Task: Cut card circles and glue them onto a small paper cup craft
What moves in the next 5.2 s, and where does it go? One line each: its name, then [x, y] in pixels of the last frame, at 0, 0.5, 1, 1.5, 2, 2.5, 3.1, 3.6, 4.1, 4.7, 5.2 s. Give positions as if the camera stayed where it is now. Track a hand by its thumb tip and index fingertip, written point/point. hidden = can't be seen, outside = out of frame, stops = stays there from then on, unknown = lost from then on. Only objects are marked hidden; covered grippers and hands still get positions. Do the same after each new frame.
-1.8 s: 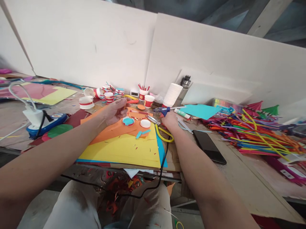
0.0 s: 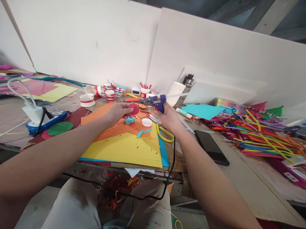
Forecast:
blue hot glue gun: [158, 102] [156, 104] [156, 104] [157, 104] [157, 103] [158, 104] [166, 105] [172, 113] [173, 115] [174, 119] [174, 119]
small teal paper strip: [140, 134] [140, 134] [140, 134] [140, 134] [140, 134] [140, 134] [140, 134] [140, 134] [140, 134] [142, 122] [144, 110]
right hand: [155, 110]/[156, 104] [153, 112]/[154, 104] [153, 112]/[154, 104] [153, 111]/[155, 106] [155, 112]/[156, 103] [156, 110]/[157, 102] [162, 112]/[165, 106] [171, 116]/[173, 117] [154, 118]/[153, 117] [141, 131]/[140, 131] [144, 119]/[140, 108]

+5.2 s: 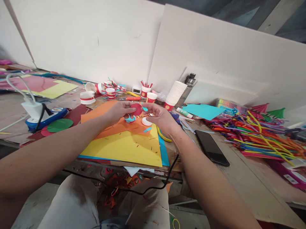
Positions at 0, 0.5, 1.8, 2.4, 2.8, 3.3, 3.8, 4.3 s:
red and orange card circle: [136, 109] [141, 114] [142, 117] [142, 118] [141, 119] [140, 119] [142, 118] [142, 116]
left hand: [139, 110]/[138, 110] [142, 115]/[141, 115] [142, 117]/[143, 118] [143, 118]/[142, 118] [146, 116]/[142, 118] [144, 117]/[142, 117] stops
right hand: [145, 117]/[141, 106] [149, 105]/[151, 109] [148, 108]/[150, 110] [147, 110]/[148, 112] [146, 110]/[147, 112] [143, 114]/[144, 116] stops

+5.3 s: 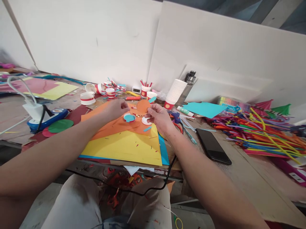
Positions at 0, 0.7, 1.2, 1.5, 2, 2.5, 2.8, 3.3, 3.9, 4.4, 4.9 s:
red and orange card circle: [143, 107] [138, 112] [142, 112] [143, 112] [143, 113] [143, 113] [142, 114] [142, 115] [138, 112] [136, 109] [136, 109]
small teal paper strip: [153, 100] [142, 102] [144, 102] [144, 103] [143, 104] [145, 104] [143, 104] [145, 105] [137, 102] [134, 99] [133, 99]
small teal paper strip: [147, 129] [147, 129] [147, 129] [147, 129] [147, 129] [147, 129] [147, 129] [147, 129] [147, 129] [147, 130] [141, 118]
cut-down paper cup with blue top: [129, 118] [133, 118] [136, 115] [138, 115] hidden hidden hidden [138, 116] [139, 114] [136, 111] [137, 110]
left hand: [130, 110]/[127, 110] [131, 112]/[130, 111] [140, 109]/[138, 109] [141, 109]/[141, 108] [141, 110]/[141, 108] [141, 111]/[142, 109] [143, 113]/[142, 109] [142, 108]/[142, 111] [141, 111]/[137, 111] [138, 108]/[134, 108] [137, 108]/[134, 108]
right hand: [145, 107]/[149, 109] [142, 113]/[144, 112] [145, 111]/[147, 112] [147, 112]/[148, 111] [148, 112]/[148, 112] [149, 113]/[151, 114] [147, 113]/[150, 109] [145, 113]/[147, 114] [148, 112]/[148, 113] [150, 131]/[148, 131] [142, 117]/[144, 121]

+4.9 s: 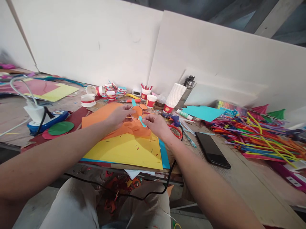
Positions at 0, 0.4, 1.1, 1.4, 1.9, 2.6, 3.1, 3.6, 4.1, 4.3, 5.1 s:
blue hot glue gun: [174, 119] [174, 119] [174, 119] [169, 116] [173, 115] [162, 99] [150, 108] [149, 109] [149, 109] [149, 109] [146, 110]
red and orange card circle: [137, 112] [139, 113] [135, 112] [135, 110] [136, 111] [131, 107] stops
small teal paper strip: [134, 102] [135, 104] [132, 103] [132, 102] [134, 102] [127, 99] stops
small teal paper strip: [142, 122] [143, 122] [143, 132] stops
cut-down paper cup with blue top: [137, 113] [140, 114] [136, 114] [136, 112] [137, 113] [132, 109] hidden hidden hidden hidden hidden
left hand: [138, 112]/[135, 111] [141, 113]/[135, 112] [138, 112]/[133, 112] [137, 110]/[133, 109] [138, 111]/[133, 111] [132, 107]/[127, 106] [131, 108]/[127, 107] [131, 108]/[124, 107] [132, 107]/[126, 107] [131, 107]/[125, 107] [132, 108]/[128, 108]
right hand: [143, 120]/[144, 124] [142, 120]/[144, 124] [141, 128]/[145, 132] [173, 114]/[177, 115] [173, 117]/[173, 117] [158, 111]/[159, 104] [149, 116]/[149, 107] [148, 118]/[148, 112] stops

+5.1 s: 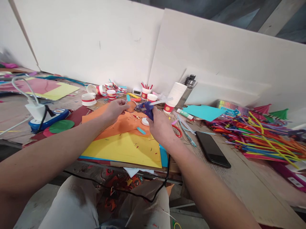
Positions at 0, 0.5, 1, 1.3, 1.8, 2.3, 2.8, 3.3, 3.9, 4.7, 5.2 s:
blue hot glue gun: [146, 109] [157, 104] [172, 113] [170, 115] [172, 118] stops
red and orange card circle: [131, 106] [131, 106] [131, 106] [129, 103] [130, 104] [133, 106] [138, 110] [140, 111] [141, 113] [139, 113] [135, 110]
small teal paper strip: [128, 98] [128, 98] [128, 98] [125, 95] [127, 96] [130, 98] [134, 102] [136, 103] [138, 103] [136, 104] [131, 102]
small teal paper strip: [141, 130] [141, 130] [141, 130] [141, 130] [141, 130] [137, 130] [141, 117] [142, 116] [142, 118] stops
cut-down paper cup with blue top: hidden hidden [132, 108] [130, 105] [131, 106] [134, 108] [139, 112] [141, 113] [142, 114] [139, 114] [136, 110]
right hand: [149, 119]/[148, 111] [155, 112]/[157, 106] [169, 116]/[169, 116] [171, 116]/[177, 115] [148, 122]/[150, 125] [139, 132]/[142, 134] [140, 119]/[143, 124] [141, 119]/[143, 124] [141, 120]/[143, 124] [141, 121]/[143, 125] [145, 114]/[144, 122]

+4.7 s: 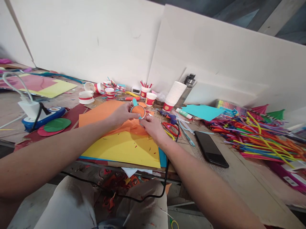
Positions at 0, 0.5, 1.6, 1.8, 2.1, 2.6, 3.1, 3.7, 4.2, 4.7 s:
small teal paper strip: [135, 102] [130, 100] [136, 105] [139, 103] [139, 103] [140, 104] [141, 104] [144, 102] [142, 101] [145, 106]
small teal paper strip: [140, 118] [139, 117] [140, 124] [139, 121] [139, 121] [138, 122] [139, 122] [139, 119] [138, 121] [135, 124]
left hand: [142, 116]/[138, 110] [139, 113]/[133, 109] [141, 119]/[139, 114] [141, 116]/[139, 114] [142, 115]/[141, 115] [142, 115]/[140, 117] [142, 113]/[139, 116] [138, 102]/[142, 113] [138, 103]/[144, 116] [141, 106]/[143, 117]
right hand: [139, 120]/[142, 124] [143, 113]/[142, 121] [142, 114]/[143, 120] [142, 113]/[143, 118] [141, 114]/[143, 119] [140, 116]/[143, 120] [141, 116]/[144, 120] [142, 113]/[144, 117] [141, 114]/[144, 117] [145, 112]/[145, 111]

